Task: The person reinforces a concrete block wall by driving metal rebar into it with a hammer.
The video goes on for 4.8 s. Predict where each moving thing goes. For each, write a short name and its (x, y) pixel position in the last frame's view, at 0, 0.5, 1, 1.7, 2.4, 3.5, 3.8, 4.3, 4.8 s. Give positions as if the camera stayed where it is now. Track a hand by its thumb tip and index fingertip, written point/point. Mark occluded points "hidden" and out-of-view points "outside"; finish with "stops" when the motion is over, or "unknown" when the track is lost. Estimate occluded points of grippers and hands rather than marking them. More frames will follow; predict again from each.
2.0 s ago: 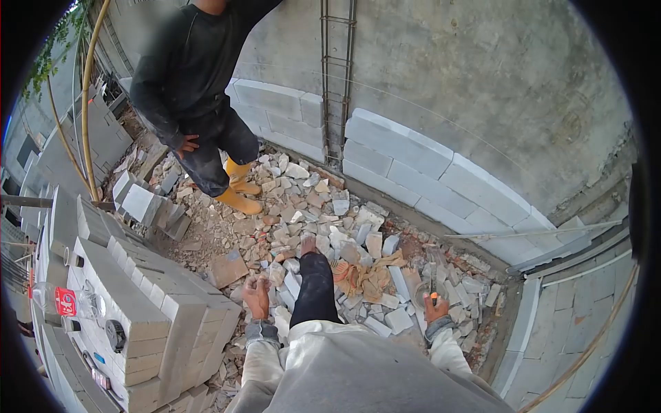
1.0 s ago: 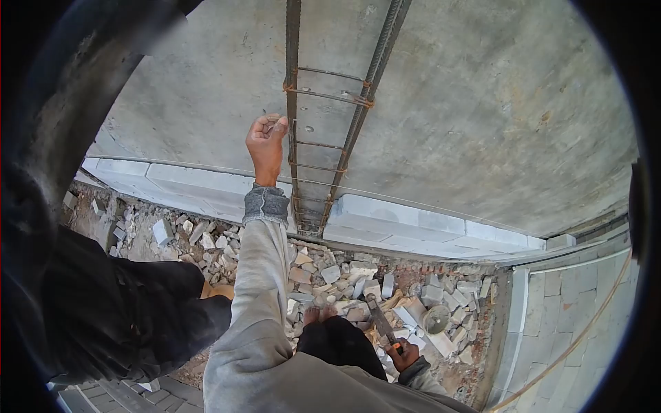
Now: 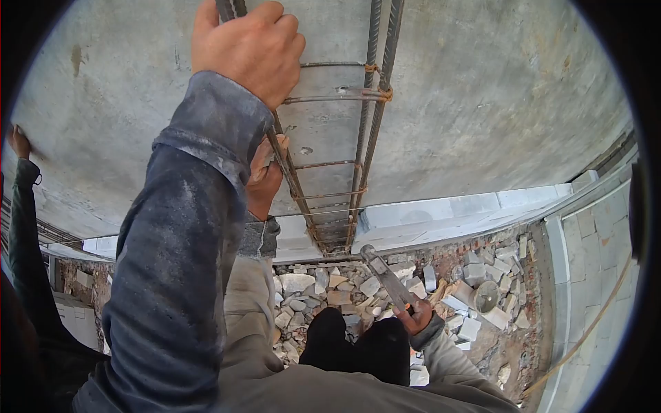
claw hammer with black and orange handle: (395, 289) (374, 286) (359, 258) (318, 228) (324, 252) (318, 286) (322, 219) (338, 271) (378, 290)
left hand: (287, 127)/(281, 120) (290, 145)/(280, 139) (291, 153)/(276, 142) (277, 141)/(272, 138) (279, 152)/(272, 142) (280, 159)/(274, 150) (261, 153)/(260, 146) (273, 166)/(272, 153) (239, 293)/(244, 287)
right hand: (395, 312)/(400, 302) (375, 302)/(378, 296) (357, 273)/(364, 264) (322, 239)/(341, 224) (322, 260)/(341, 246) (310, 283)/(325, 271) (330, 236)/(351, 223) (335, 278)/(350, 268) (369, 305)/(371, 302)

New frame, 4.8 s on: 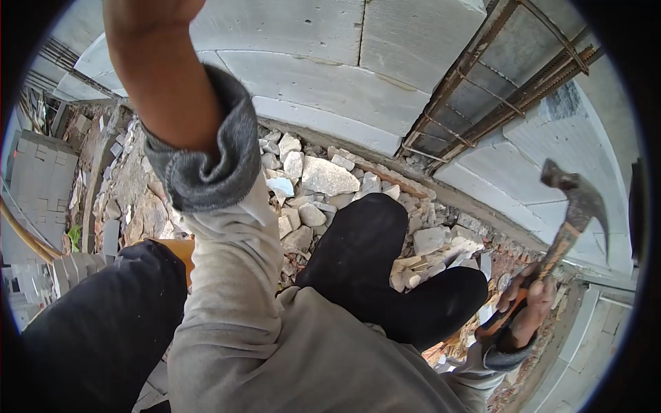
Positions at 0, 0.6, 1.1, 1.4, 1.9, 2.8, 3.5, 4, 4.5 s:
claw hammer with black and orange handle: (556, 251) (446, 264) (444, 268) (447, 271) (427, 278) (434, 281) (514, 252) hidden hidden
left hand: outside (256, 225)/(253, 229) (221, 191)/(218, 194) (223, 186)/(221, 187) (204, 162)/(209, 168) unknown
right hand: (521, 280)/(512, 272) (442, 275)/(440, 279) (441, 279)/(440, 284) (439, 280)/(437, 289) (427, 269)/(426, 279) (432, 262)/(432, 272) (505, 278)/(497, 279) unknown

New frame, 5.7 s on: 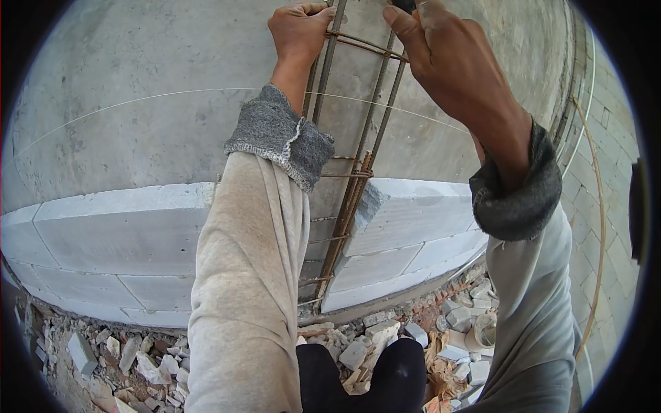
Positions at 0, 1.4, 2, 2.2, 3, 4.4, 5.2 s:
claw hammer with black and orange handle: (404, 5) (401, 2) outside outside (393, 28) (378, 5) (377, 7)
left hand: (330, 6)/(328, 9) (333, 9)/(326, 11) (333, 7)/(327, 11) (333, 9)/(327, 9) (317, 119)/(302, 96) stops
right hand: (395, 9)/(416, 21) (393, 8)/(420, 24) outside/(411, 12) (387, 8)/(413, 14) (411, 62)/(430, 63) (391, 43)/(421, 62) (397, 29)/(431, 61)

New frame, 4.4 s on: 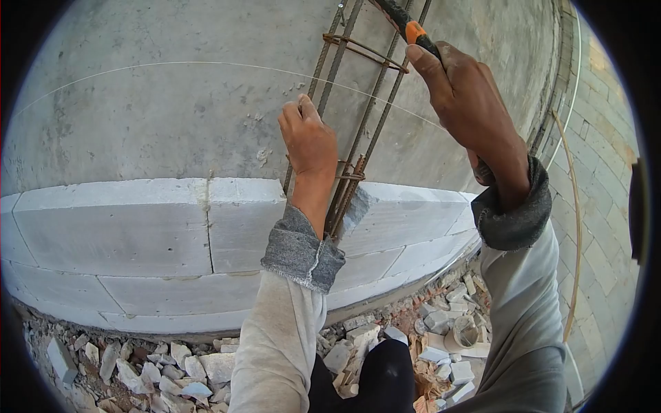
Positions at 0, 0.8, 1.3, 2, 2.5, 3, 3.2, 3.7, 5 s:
claw hammer with black and orange handle: (403, 21) (401, 22) (406, 26) (402, 21) (397, 29) (399, 27) (415, 17) (405, 28) (419, 17)
right hand: (412, 56)/(430, 75) (418, 44)/(439, 76) (420, 47)/(442, 77) (416, 44)/(439, 70) (410, 49)/(437, 81) (408, 56)/(434, 87) (422, 43)/(439, 80) (417, 50)/(439, 89) (425, 42)/(437, 65)

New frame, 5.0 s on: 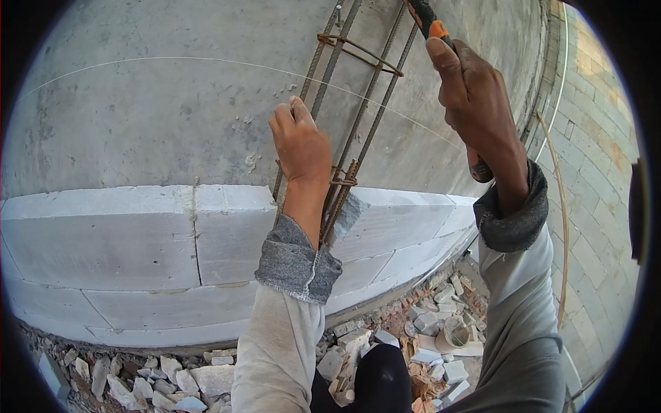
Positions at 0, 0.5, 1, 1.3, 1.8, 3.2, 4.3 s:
claw hammer with black and orange handle: (427, 19) (431, 25) (460, 13) (407, 39) (465, 190) (385, 335) (434, 95)
steel nail: hidden hidden hidden hidden hidden outside (368, 20)
left hand: (305, 125)/(296, 100) (304, 124)/(297, 97) (305, 124)/(297, 98) (306, 126)/(298, 99) (324, 115)/(304, 99) (400, 5)/outside (372, 25)/(362, 16)
right hand: (434, 44)/(440, 68) (441, 55)/(447, 79) (454, 42)/(450, 60) (417, 66)/(436, 90) (457, 221)/(446, 219) (389, 345)/(386, 356) (433, 110)/(416, 118)

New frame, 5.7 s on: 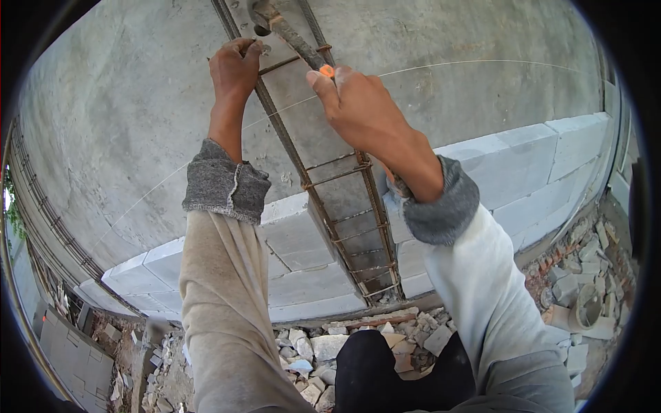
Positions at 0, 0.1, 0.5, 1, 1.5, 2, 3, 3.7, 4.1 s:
claw hammer with black and orange handle: (312, 57) (342, 73) (423, 146) (430, 187) (424, 220) (410, 241) (256, 55) (226, 55) (248, 54)
steel nail: (255, 43) (254, 42) (252, 40) (219, 33) (233, 44) (226, 35) stops
left hand: (259, 41)/(252, 41) (260, 40)/(253, 40) (257, 41)/(250, 38) (203, 40)/(204, 41) (224, 42)/(221, 43) (226, 36)/(225, 32) (231, 44)/(230, 41) stops
right hand: (316, 79)/(337, 94) (342, 94)/(360, 110) (425, 167)/(426, 188) (431, 208)/(433, 227) (426, 240)/(431, 255) (414, 260)/(421, 268) (263, 76)/(299, 68) (222, 85)/(261, 61) (245, 80)/(281, 65)

